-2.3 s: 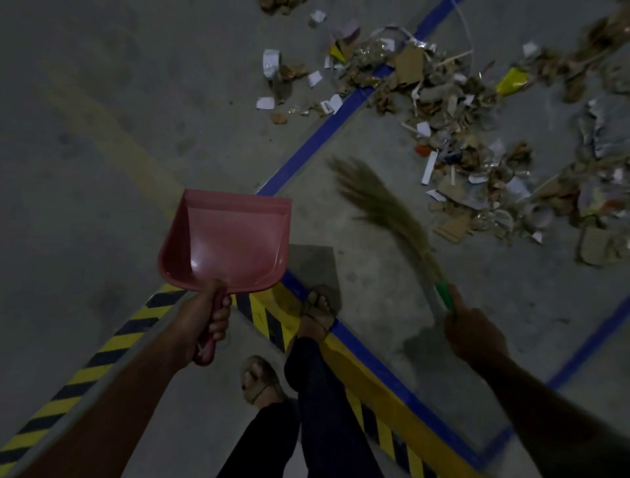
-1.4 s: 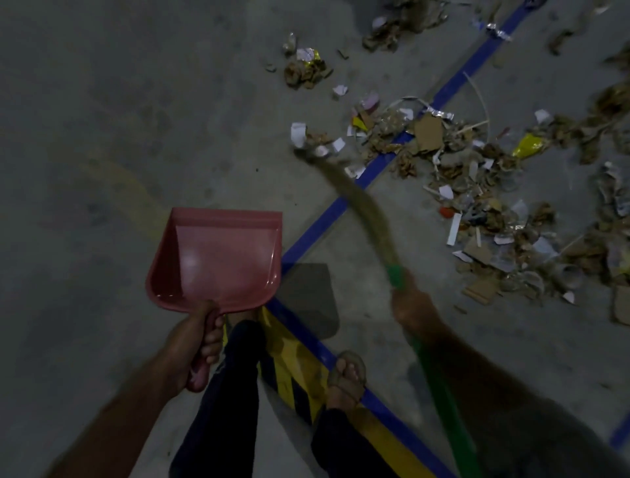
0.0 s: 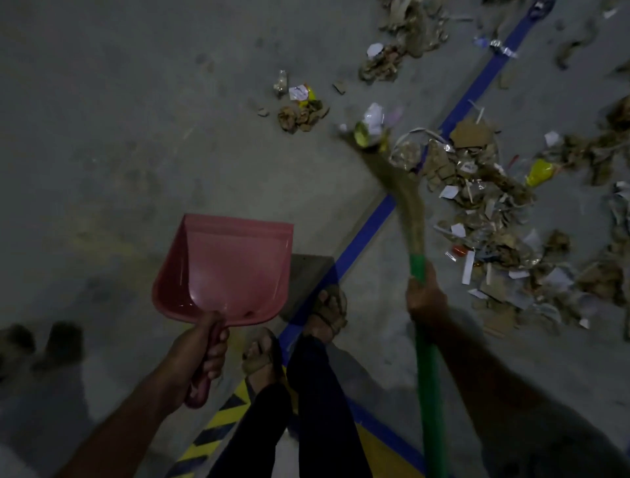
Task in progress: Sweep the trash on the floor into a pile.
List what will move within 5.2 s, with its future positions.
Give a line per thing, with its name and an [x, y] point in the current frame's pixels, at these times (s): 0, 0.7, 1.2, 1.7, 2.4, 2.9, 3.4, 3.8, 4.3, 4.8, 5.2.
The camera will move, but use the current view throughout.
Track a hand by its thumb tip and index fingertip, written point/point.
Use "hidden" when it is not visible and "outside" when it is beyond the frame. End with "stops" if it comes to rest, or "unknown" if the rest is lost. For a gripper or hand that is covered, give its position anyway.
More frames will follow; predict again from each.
red plastic dustpan: [226, 274] [307, 189] [265, 156] [105, 53] [219, 34] outside outside outside outside outside outside
grass broom with green handle: [417, 260] [437, 296] [485, 264] [234, 171] [475, 179] [385, 149] [341, 74] [477, 112] [380, 120] [414, 32] outside
paper and cardboard trash scraps: [497, 207] [599, 183] [573, 158] [485, 84] [532, 115] [547, 126] [547, 126] [542, 137] [549, 170] stops
left hand: [224, 314]/[221, 337] [295, 229]/[293, 248] [255, 197]/[251, 215] [83, 93]/[66, 108] [200, 69]/[189, 81] outside outside outside outside outside outside
right hand: [409, 278]/[427, 260] [433, 333]/[453, 301] [469, 301]/[496, 278] [246, 198]/[246, 164] [457, 181]/[475, 187] [365, 170]/[391, 163] [335, 89]/[344, 84] [462, 113]/[467, 120] [368, 131]/[394, 134] [387, 41]/[417, 46] outside

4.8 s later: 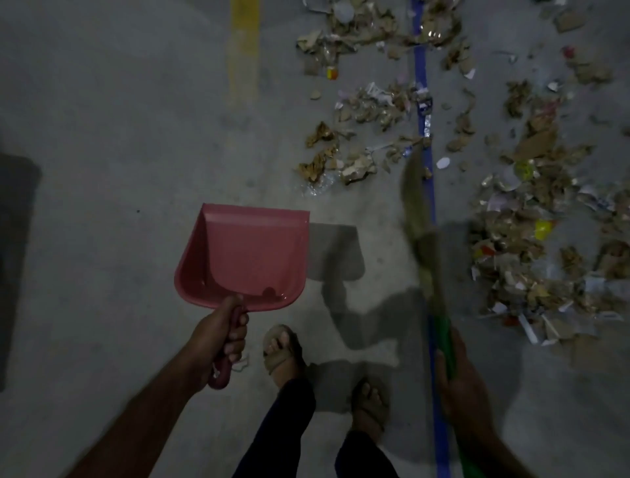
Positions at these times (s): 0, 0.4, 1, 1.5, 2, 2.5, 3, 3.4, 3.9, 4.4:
red plastic dustpan: [245, 261] [205, 218] [299, 137] [281, 77] [260, 89] [268, 34] outside outside outside outside
grass broom with green handle: [440, 320] [302, 271] [482, 205] [421, 203] [389, 159] [478, 140] [307, 104] [332, 57] [443, 61] outside
paper and cardboard trash scraps: [532, 222] [532, 222] [533, 182] [554, 120] [519, 125] [519, 70] [498, 26] outside outside outside
left hand: [243, 299]/[241, 321] [204, 255]/[200, 275] [293, 167]/[289, 180] [275, 111]/[273, 122] [253, 117]/[247, 127] [256, 61]/[248, 71] outside/[202, 8] outside outside outside
right hand: [435, 352]/[450, 328] [312, 286]/[311, 262] [474, 213]/[478, 213] [418, 217]/[424, 216] [385, 170]/[394, 168] [463, 153]/[480, 150] [305, 112]/[313, 124] [324, 64]/[339, 66] [434, 67]/[454, 72] outside

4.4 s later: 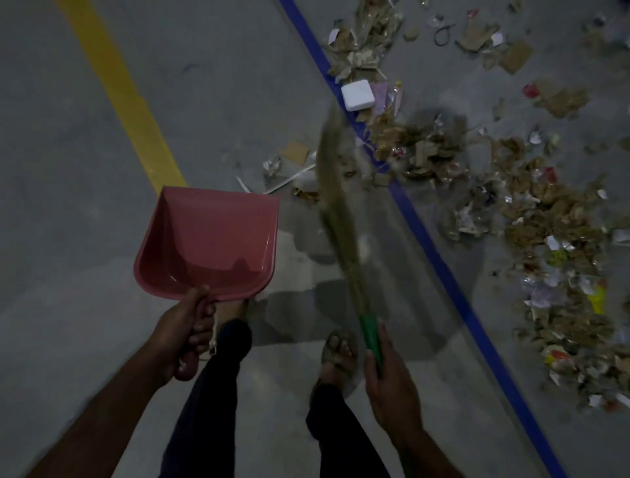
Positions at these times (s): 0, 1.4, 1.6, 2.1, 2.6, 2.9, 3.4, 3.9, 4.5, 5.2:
red plastic dustpan: [210, 247] [188, 155] [166, 135] [155, 92] [259, 55] [296, 18] [287, 9] outside outside outside
grass broom with green handle: [367, 316] [391, 279] [373, 246] [260, 171] [416, 164] [466, 164] [370, 180] [400, 147] [396, 96] [272, 11]
paper and cardboard trash scraps: [546, 241] [511, 196] [500, 168] [500, 168] [512, 134] [563, 114] [552, 111] [552, 111] [510, 68] outside
small white box: [357, 96] [357, 96] [357, 96] [357, 96] [464, 151] [564, 176] [554, 213] stops
left hand: [210, 288]/[208, 313] [176, 189]/[165, 208] [158, 171]/[145, 190] [145, 128]/[133, 145] [245, 82]/[234, 92] [278, 48]/[267, 57] [267, 35]/[252, 36] outside outside outside
right hand: [365, 352]/[378, 321] [372, 302]/[402, 293] [355, 273]/[385, 258] [262, 186]/[272, 175] [404, 169]/[412, 175] [450, 178]/[470, 177] [361, 190]/[379, 191] [377, 161]/[406, 160] [375, 104]/[385, 119] [275, 21]/[284, 14]

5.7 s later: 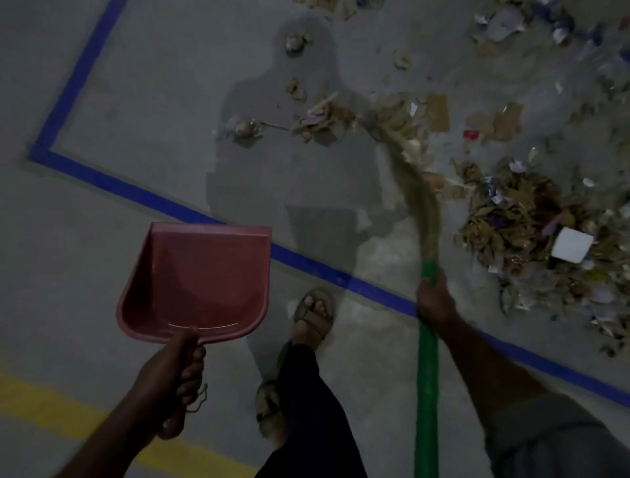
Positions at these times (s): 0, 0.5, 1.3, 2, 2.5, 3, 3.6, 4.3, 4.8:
red plastic dustpan: [198, 287] [249, 186] [137, 124] [134, 95] [206, 50] [199, 52] outside outside outside
grass broom with green handle: [429, 264] [470, 289] [334, 232] [381, 167] [428, 179] [469, 181] [282, 138] [324, 64] [304, 35]
paper and cardboard trash scraps: [541, 237] [556, 216] [556, 216] [519, 202] [548, 192] [561, 209] [529, 188] [529, 188] outside
left hand: [198, 332]/[193, 361] [243, 234]/[238, 260] [134, 178]/[125, 197] [126, 138]/[115, 152] [195, 96]/[186, 111] [188, 94]/[178, 111] [146, 14]/[136, 30] outside outside
right hand: [424, 280]/[436, 269] [464, 327]/[483, 299] [334, 268]/[345, 237] [372, 178]/[387, 173] [416, 208]/[439, 187] [455, 200]/[481, 193] [291, 155]/[295, 135] [314, 92]/[335, 64] [297, 43]/[316, 46]

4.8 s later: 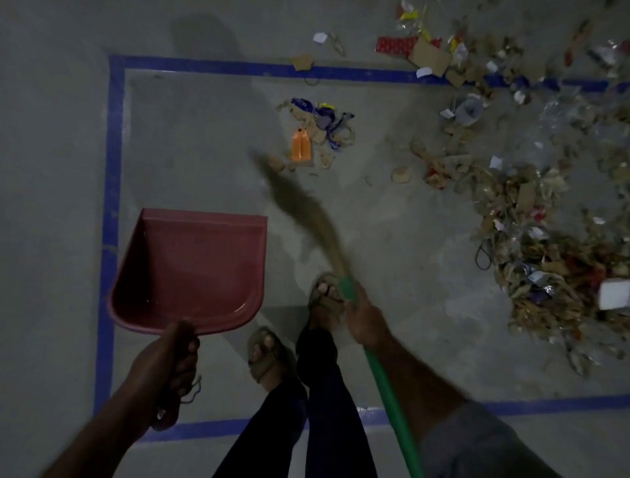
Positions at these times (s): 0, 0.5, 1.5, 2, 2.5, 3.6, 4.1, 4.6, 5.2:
red plastic dustpan: [191, 275] [252, 235] [194, 227] [225, 206] [289, 130] outside outside outside outside
grass broom with green handle: [345, 280] [524, 258] [334, 254] [381, 198] [484, 215] [316, 138] [437, 123] [552, 109] [399, 114]
paper and cardboard trash scraps: [551, 256] [589, 231] [559, 207] [539, 186] [614, 171] [559, 69] [593, 90] [619, 106] [625, 92]
orange plastic tag: [301, 145] [301, 145] [301, 145] [372, 146] [497, 170] stops
left hand: [191, 326]/[187, 354] [250, 278]/[249, 301] [195, 274]/[194, 296] [226, 246]/[228, 267] [281, 176]/[280, 191] [178, 43]/[164, 44] [216, 27]/[211, 27] [306, 3]/[301, 4] outside
right hand: [349, 300]/[358, 281] [519, 281]/[534, 269] [343, 283]/[345, 251] [378, 211]/[386, 201] [479, 243]/[494, 224] [324, 164]/[327, 136] unknown

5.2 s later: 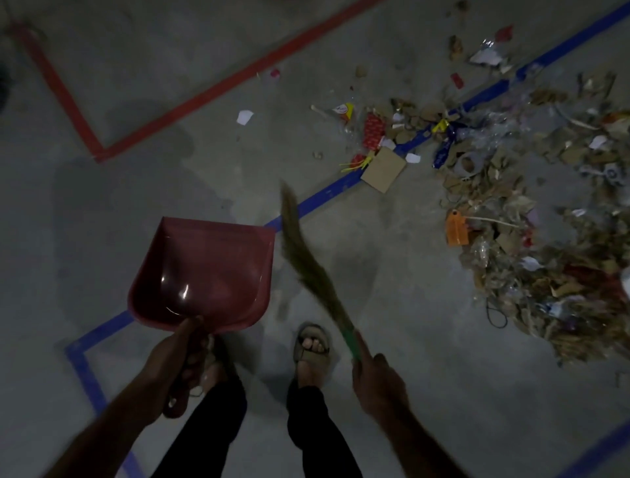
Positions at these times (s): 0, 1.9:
red plastic dustpan: [205, 278] [240, 159]
grass broom with green handle: [348, 331] [467, 186]
paper and cardboard trash scraps: [546, 241] [535, 163]
red patterned wrapper: [373, 131] [456, 64]
left hand: [202, 319]/[194, 348] [229, 190]/[221, 206]
right hand: [353, 358]/[360, 330] [460, 201]/[471, 198]

